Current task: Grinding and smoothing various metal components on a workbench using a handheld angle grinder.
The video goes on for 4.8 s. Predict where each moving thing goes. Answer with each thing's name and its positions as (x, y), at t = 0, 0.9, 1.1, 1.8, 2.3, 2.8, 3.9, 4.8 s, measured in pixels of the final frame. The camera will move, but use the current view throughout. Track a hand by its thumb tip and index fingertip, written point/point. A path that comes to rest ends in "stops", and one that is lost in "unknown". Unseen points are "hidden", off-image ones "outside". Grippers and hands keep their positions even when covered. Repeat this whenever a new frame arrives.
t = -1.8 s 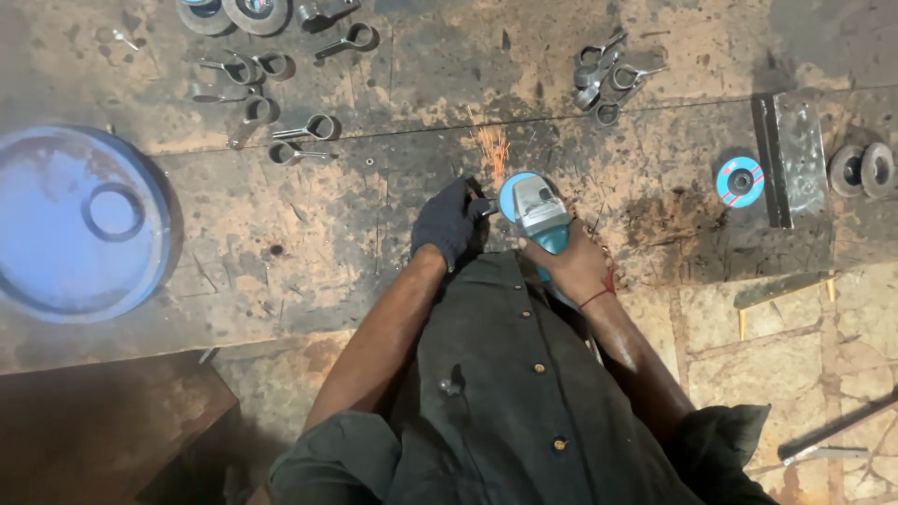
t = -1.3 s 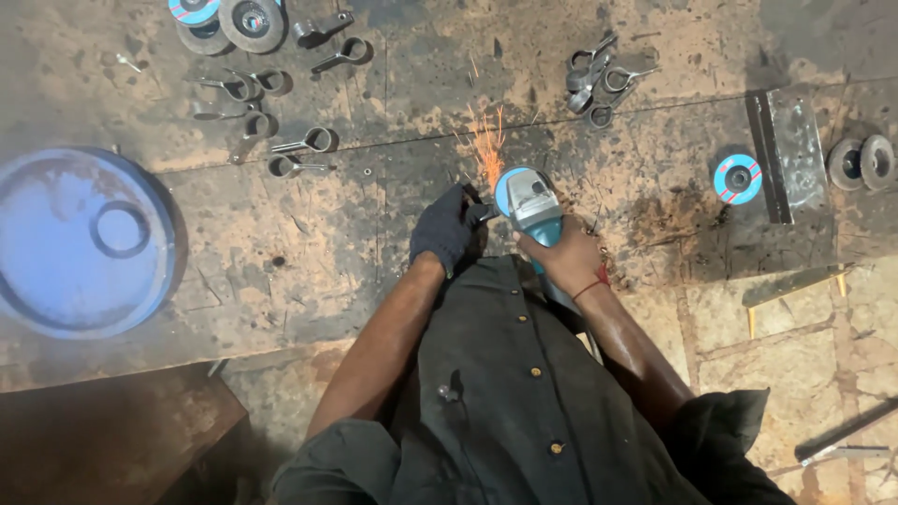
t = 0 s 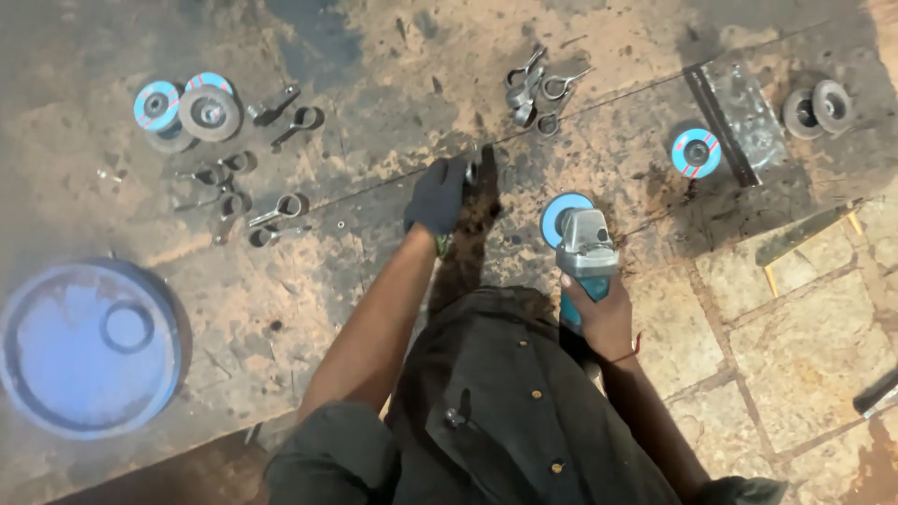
teal angle grinder with blue disc: (584, 248) (575, 243) (573, 240) (551, 234) (551, 235) (545, 235) (539, 245) (533, 246)
metal loop clamp: (471, 173) (480, 125) stops
metal loop clamp: (282, 209) (289, 210) (285, 210) (480, 232) (488, 229) (495, 235) (492, 242) (491, 244)
left hand: (463, 161)/(461, 168) (326, 203)/(302, 207) (322, 197)/(310, 207) (460, 257)/(457, 224) (470, 254)/(467, 226) (478, 250)/(474, 223) (482, 250)/(477, 236) (483, 254)/(478, 241)
right hand: (565, 279)/(582, 265) (564, 272)/(577, 261) (564, 272)/(577, 263) (541, 267)/(564, 251) (540, 268)/(569, 256) (534, 268)/(567, 258) (530, 277)/(559, 260) (525, 280)/(553, 258)

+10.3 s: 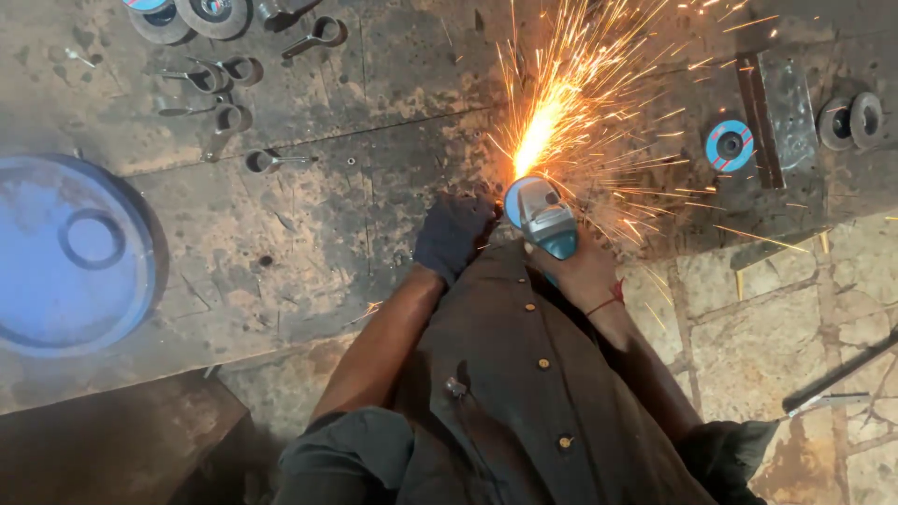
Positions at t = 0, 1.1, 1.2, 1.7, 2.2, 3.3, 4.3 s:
teal angle grinder with blue disc: (544, 216) (552, 211) (547, 211) (586, 218) (574, 218) (551, 216) (542, 214)
metal loop clamp: (498, 210) (503, 213) (502, 211) (513, 211) (506, 191) (503, 197) (495, 199)
left hand: (492, 220)/(484, 200) (491, 218)/(489, 200) (491, 217)/(488, 195) (494, 224)/(494, 200) (487, 202)/(481, 179) (493, 208)/(494, 198) (489, 211)/(484, 196)
right hand: (530, 253)/(562, 234) (532, 249)/(574, 233) (531, 249)/(574, 233) (563, 246)/(597, 238) (555, 248)/(590, 242) (537, 248)/(566, 234) (527, 247)/(557, 235)

